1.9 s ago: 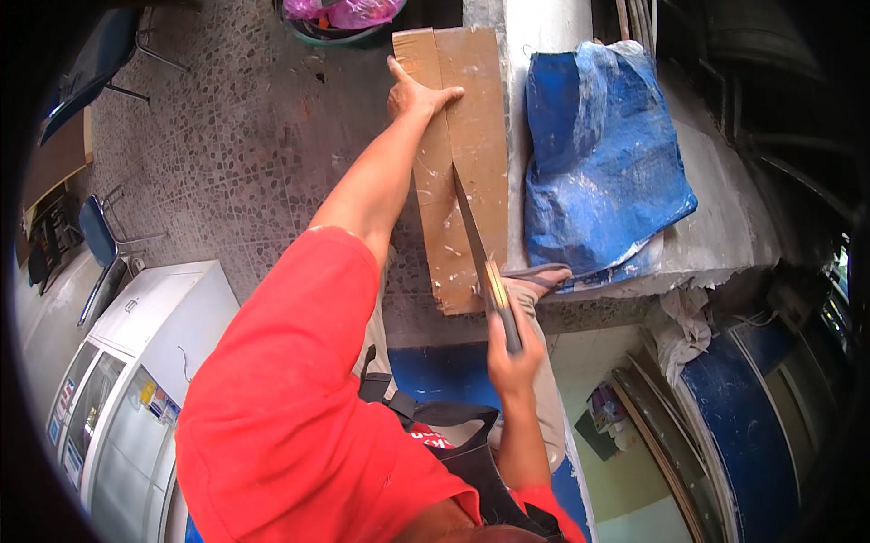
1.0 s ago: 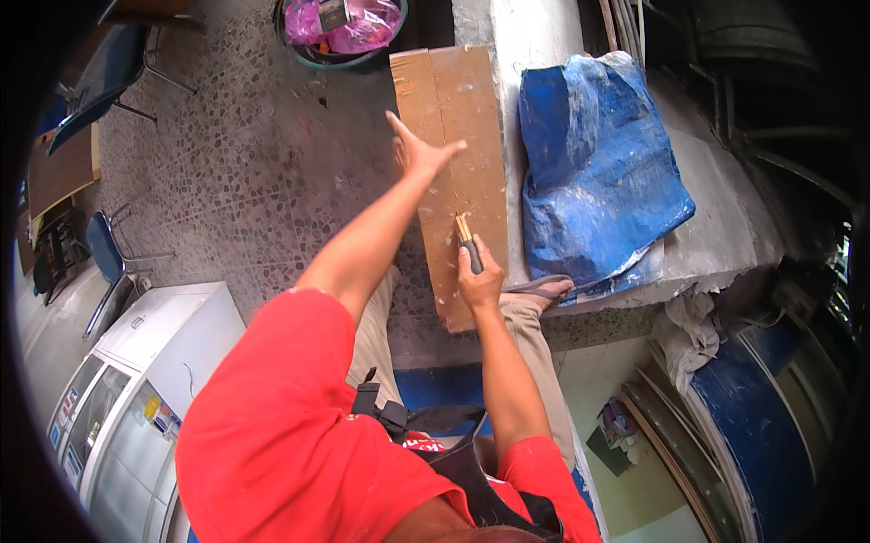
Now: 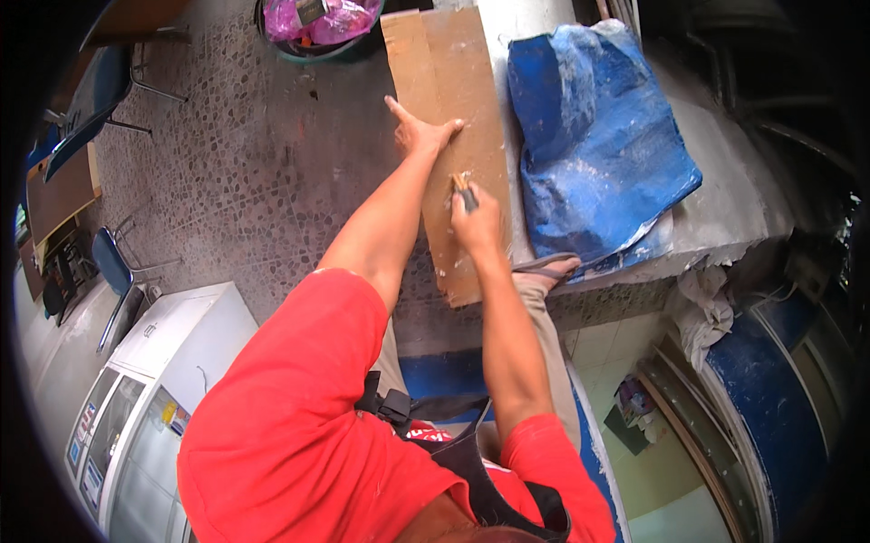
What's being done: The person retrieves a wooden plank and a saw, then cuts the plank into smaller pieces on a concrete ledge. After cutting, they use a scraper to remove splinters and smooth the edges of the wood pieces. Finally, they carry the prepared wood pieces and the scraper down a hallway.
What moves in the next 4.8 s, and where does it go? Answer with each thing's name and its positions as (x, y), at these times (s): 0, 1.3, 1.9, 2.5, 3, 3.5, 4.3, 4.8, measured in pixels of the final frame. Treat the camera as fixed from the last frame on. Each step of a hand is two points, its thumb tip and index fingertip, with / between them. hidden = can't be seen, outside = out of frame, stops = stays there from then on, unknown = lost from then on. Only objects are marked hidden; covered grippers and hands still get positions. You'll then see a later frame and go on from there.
hand saw with orange and black handle: (462, 189) (465, 221) (477, 229) (504, 296) (487, 287) (493, 290) (451, 266) (499, 295)
narrow splintered plywood strip: (430, 160) (419, 148) (435, 146) (441, 142) (430, 159) (434, 151) (434, 126) (422, 127)
left hand: (460, 125)/(383, 101) (443, 132)/(367, 111) (465, 142)/(391, 108) (470, 135)/(395, 100) (456, 146)/(385, 114) (460, 134)/(387, 101) (460, 141)/(400, 94) (456, 123)/(400, 97)
right hand: (461, 196)/(475, 182) (470, 239)/(483, 223) (477, 255)/(492, 237) (509, 336)/(523, 317) (494, 321)/(507, 302) (500, 317)/(509, 302) (455, 276)/(464, 263) (508, 344)/(522, 326)

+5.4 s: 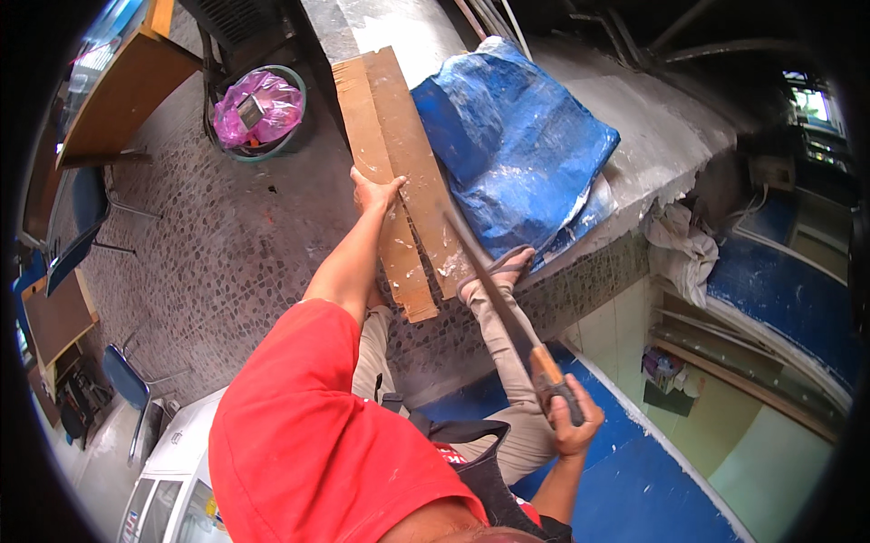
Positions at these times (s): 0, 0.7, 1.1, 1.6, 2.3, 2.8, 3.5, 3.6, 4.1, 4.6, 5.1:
hand saw with orange and black handle: (521, 339) (497, 326) (550, 325) (653, 403) (624, 359) (643, 362) (691, 344) (697, 342) (721, 332) (737, 324) (729, 336)
narrow splintered plywood strip: (379, 187) (405, 178) (360, 165) (346, 120) (418, 170) (610, 212) (714, 235) (718, 286) (699, 316) (696, 305) (703, 191)
wider brown plywood piece: (419, 172) (437, 185) (407, 183) (457, 217) (581, 301) (728, 299) (781, 294) (785, 333) (780, 344) (781, 328) (791, 326)
left hand: (406, 181)/(358, 168) (410, 173)/(400, 168) (372, 157)/(370, 153) (367, 104)/(343, 94) (422, 206)/(386, 131) (581, 238)/(610, 181) (700, 237)/(721, 215) (708, 275)/(726, 256) (695, 309)/(708, 296) (689, 297)/(704, 283) (694, 218)/(697, 189)
right hand: (558, 398)/(570, 378) (518, 380)/(529, 362) (565, 394)/(575, 375) (638, 477)/(645, 446) (627, 384)/(626, 370) (647, 376)/(644, 368) (695, 354)/(690, 348) (706, 347)/(699, 340) (716, 370)/(714, 354) (734, 362)/(729, 353) (738, 330)/(729, 327)

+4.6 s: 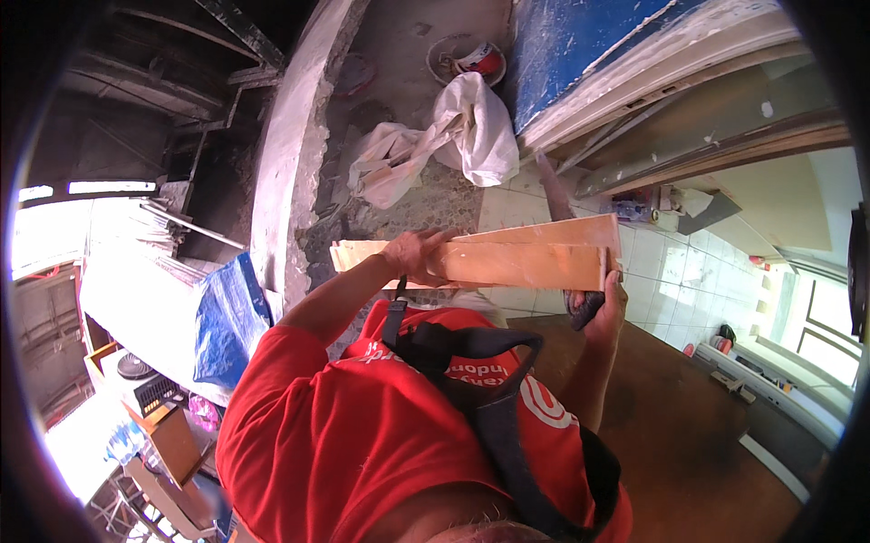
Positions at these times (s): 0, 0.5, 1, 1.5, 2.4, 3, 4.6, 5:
hand saw with orange and black handle: (561, 210) (541, 266) (516, 197) (506, 58) (526, 188) (619, 285) (697, 306) (706, 328)
narrow splintered plywood strip: (473, 265) (315, 198) (291, 231) (299, 174) (363, 150) (452, 175) (699, 217) (697, 214)
wider brown plywood piece: (514, 235) (472, 215) (455, 134) (449, 15) (414, 18) (414, 18) hidden hidden
left hand: (440, 281)/(454, 230) (344, 225)/(312, 206) (322, 253)/(299, 248) (320, 199)/(296, 193) (361, 183)/(361, 158) (434, 196)/(452, 151) (694, 214)/(685, 208) (694, 221)/(687, 214)
right hand: (617, 272)/(592, 266) (557, 230)/(538, 243) (528, 150)/(508, 164) (519, 32)/(514, 42) (536, 219)/(546, 206) (623, 285)/(625, 282) (707, 306)/(703, 306) (715, 333)/(705, 338)

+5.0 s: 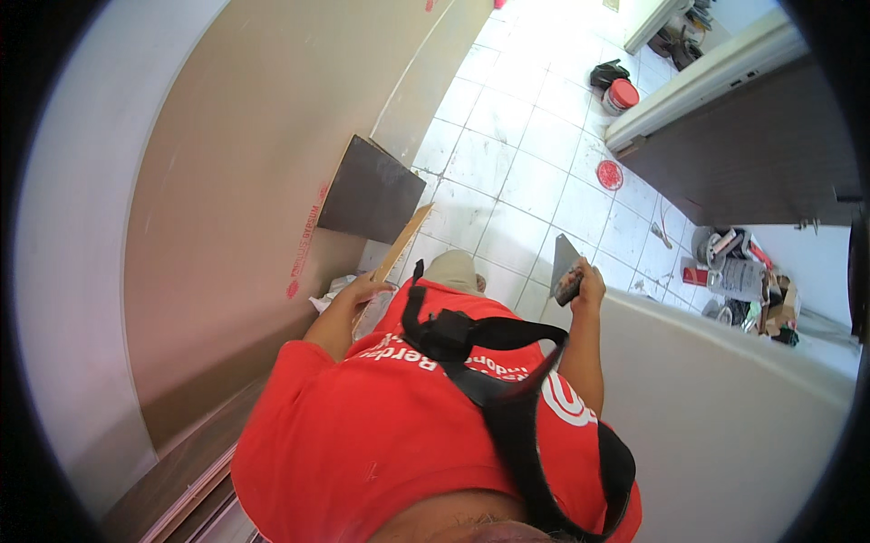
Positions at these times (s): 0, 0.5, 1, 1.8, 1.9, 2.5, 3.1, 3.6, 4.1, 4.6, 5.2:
hand saw with orange and black handle: (567, 269) (603, 285) (630, 254) (653, 277) (684, 286) (733, 317) (744, 347) (764, 366) (772, 392) (759, 410) (747, 413)
narrow splintered plywood strip: (390, 259) (460, 164) (574, 112) (693, 172) (704, 183) (728, 217) (748, 256) (760, 284) (762, 253) (772, 270) (777, 279)
left hand: (392, 288)/(391, 273) (462, 187)/(458, 171) (553, 119)/(560, 112) (678, 164)/(683, 166) (693, 174)/(692, 174) (721, 210)/(718, 209) (742, 255)/(740, 253) (757, 281)/(753, 278) (756, 271)/(752, 262) (769, 284)/(766, 269) (777, 299)/(779, 271)
right hand: (583, 257)/(587, 264) (631, 280)/(623, 286) (641, 262)/(634, 264) (655, 285)/(643, 295) (678, 288)/(667, 300) (731, 323)/(723, 328) (738, 361)/(735, 358) (759, 381)/(757, 375) (772, 400)/(767, 401) (757, 411)/(753, 418) (746, 412)/(747, 416)

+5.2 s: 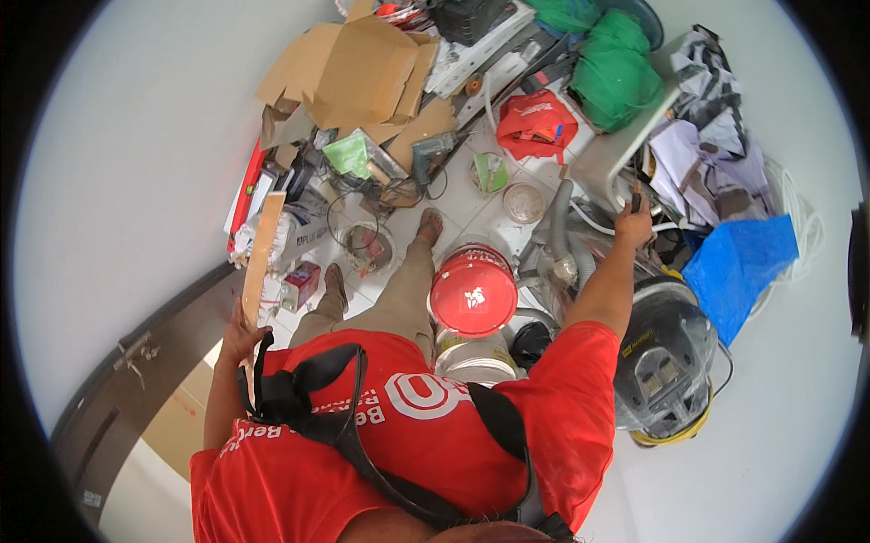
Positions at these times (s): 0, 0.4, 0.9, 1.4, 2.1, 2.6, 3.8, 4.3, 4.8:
narrow splintered plywood strip: (254, 289) (251, 323) (262, 324) (243, 329) (226, 387) (258, 403) (297, 437) (265, 449) (258, 442)
left hand: (267, 331)/(241, 295) (271, 350)/(234, 316) (287, 359)/(250, 333) (274, 343)/(233, 338) (227, 385)/(224, 375) (250, 421)/(254, 398) (291, 437)/(297, 430) (259, 440)/(262, 441) (272, 500)/(264, 484)
right hand: (628, 202)/(643, 196) (615, 215)/(636, 205) (596, 210)/(618, 201) (426, 248)/(434, 232) (289, 311)/(278, 289) (283, 364)/(271, 348) (294, 409)/(288, 407) (266, 424)/(256, 424) (254, 412)/(251, 403)

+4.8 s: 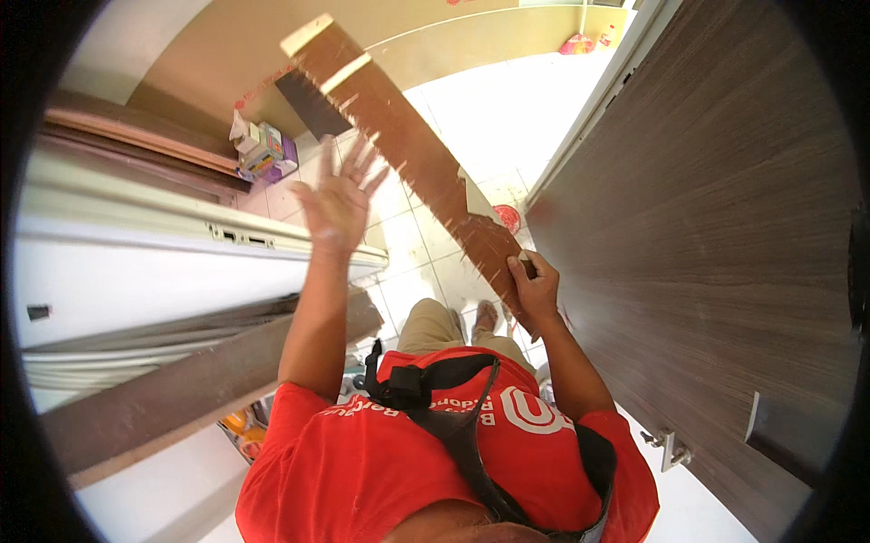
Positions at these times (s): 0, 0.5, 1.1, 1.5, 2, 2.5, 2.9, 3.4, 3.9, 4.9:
narrow splintered plywood strip: (424, 166) (432, 243) (411, 271) (408, 267) (409, 250) (460, 234) (449, 237) (446, 234) (460, 241) (414, 195)
metal scraper: hidden hidden (509, 333) (517, 339) (489, 289) (419, 261) (468, 253) (458, 266) (457, 266) (411, 226)
left hand: (292, 186)/(333, 135) (363, 193)/(357, 171) (361, 281)/(365, 276) (366, 259)/(353, 259) (352, 237)/(353, 247) (392, 227)/(404, 238) (391, 234)/(400, 244) (392, 237)/(398, 238) (409, 240)/(414, 243) (351, 227)/(363, 226)
right hand: (507, 261)/(517, 253) (493, 281)/(510, 280) (497, 353)/(506, 352) (510, 350)/(521, 349) (476, 306)/(483, 306) (438, 299)/(439, 279) (462, 285)/(464, 281) (467, 292)/(458, 295) (457, 296)/(451, 304) (432, 237)/(438, 232)

